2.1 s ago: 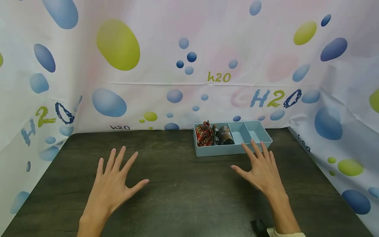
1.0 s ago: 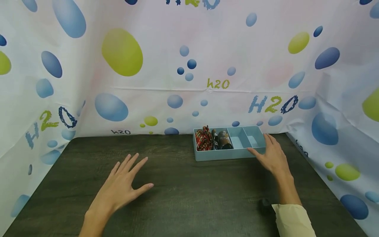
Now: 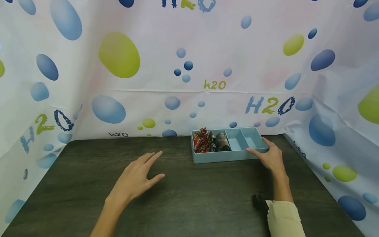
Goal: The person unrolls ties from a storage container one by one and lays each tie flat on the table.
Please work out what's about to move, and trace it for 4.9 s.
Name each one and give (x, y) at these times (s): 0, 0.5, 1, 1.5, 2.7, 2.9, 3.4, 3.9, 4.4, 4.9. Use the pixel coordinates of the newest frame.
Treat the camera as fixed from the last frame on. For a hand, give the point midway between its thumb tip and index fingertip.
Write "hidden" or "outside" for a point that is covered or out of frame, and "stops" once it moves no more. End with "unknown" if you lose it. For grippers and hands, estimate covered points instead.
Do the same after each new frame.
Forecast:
left hand: (162, 164) (175, 155) (190, 143) (202, 138) (203, 142) (203, 143) (203, 145) (203, 144) (203, 142) (203, 140)

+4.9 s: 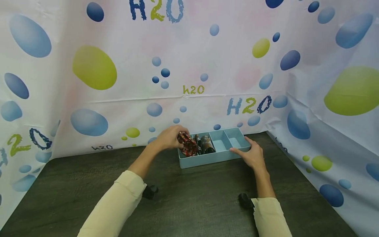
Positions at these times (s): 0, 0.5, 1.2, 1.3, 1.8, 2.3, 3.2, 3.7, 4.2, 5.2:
red multicolored patterned tie: (188, 145) (184, 140) (164, 160) (162, 164) (152, 184) (156, 200) (168, 197) stops
left hand: (186, 142) (181, 137) (163, 157) (161, 161) (154, 176) (159, 194) (172, 190) (172, 190) (173, 194) (171, 194)

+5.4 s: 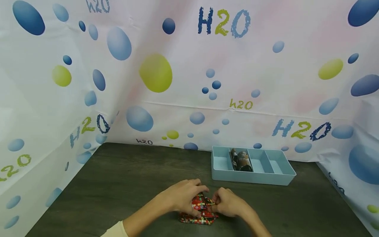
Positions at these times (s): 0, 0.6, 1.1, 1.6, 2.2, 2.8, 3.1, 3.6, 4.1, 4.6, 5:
red multicolored patterned tie: (201, 209) (203, 210) (204, 207) (201, 207) (199, 207) (199, 208) (193, 207) (186, 206) stops
left hand: (206, 205) (203, 201) (196, 196) (184, 198) (181, 203) (186, 200) (172, 191) (151, 196) (149, 200) stops
right hand: (210, 210) (214, 212) (222, 213) stops

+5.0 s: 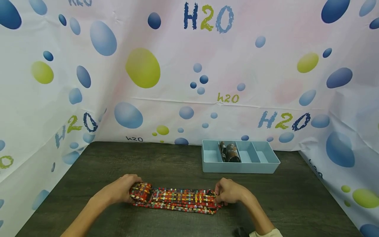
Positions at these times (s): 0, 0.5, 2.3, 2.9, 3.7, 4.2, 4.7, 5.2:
red multicolored patterned tie: (176, 199) (177, 199) (164, 198) (164, 198) (165, 199) (164, 199) (176, 190) (188, 186)
left hand: (139, 196) (146, 195) (116, 196) (118, 196) (120, 196) (119, 195) (131, 185) (145, 184)
right hand: (215, 201) (215, 201) (215, 201) (215, 201) (216, 201) (216, 200) (229, 188) (237, 187)

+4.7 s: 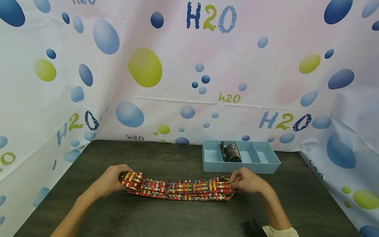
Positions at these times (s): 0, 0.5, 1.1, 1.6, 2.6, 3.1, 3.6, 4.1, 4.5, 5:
red multicolored patterned tie: (177, 190) (189, 185) (192, 185) (185, 185) (177, 185) (177, 185) (193, 187) (205, 187) stops
left hand: (133, 184) (146, 184) (151, 184) (136, 172) (122, 184) (120, 182) (134, 176) (149, 181) (150, 182) (150, 178)
right hand: (230, 188) (238, 187) (237, 188) (237, 188) (238, 188) (237, 188) (256, 182) (266, 184) stops

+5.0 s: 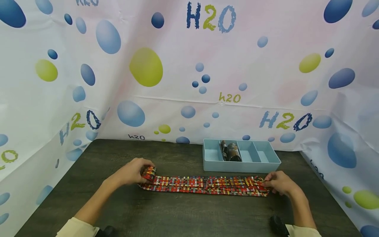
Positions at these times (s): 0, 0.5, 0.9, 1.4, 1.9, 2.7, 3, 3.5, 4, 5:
red multicolored patterned tie: (204, 185) (198, 185) (198, 185) (198, 185) (191, 184) stops
left hand: (151, 177) (131, 179) (135, 184) (138, 178) (117, 179) (114, 184) (114, 182) (116, 180) (122, 179) (174, 165)
right hand: (265, 184) (265, 184) (265, 184) (265, 184) (265, 185) (265, 184) (266, 184) (266, 184) (274, 181) (272, 158)

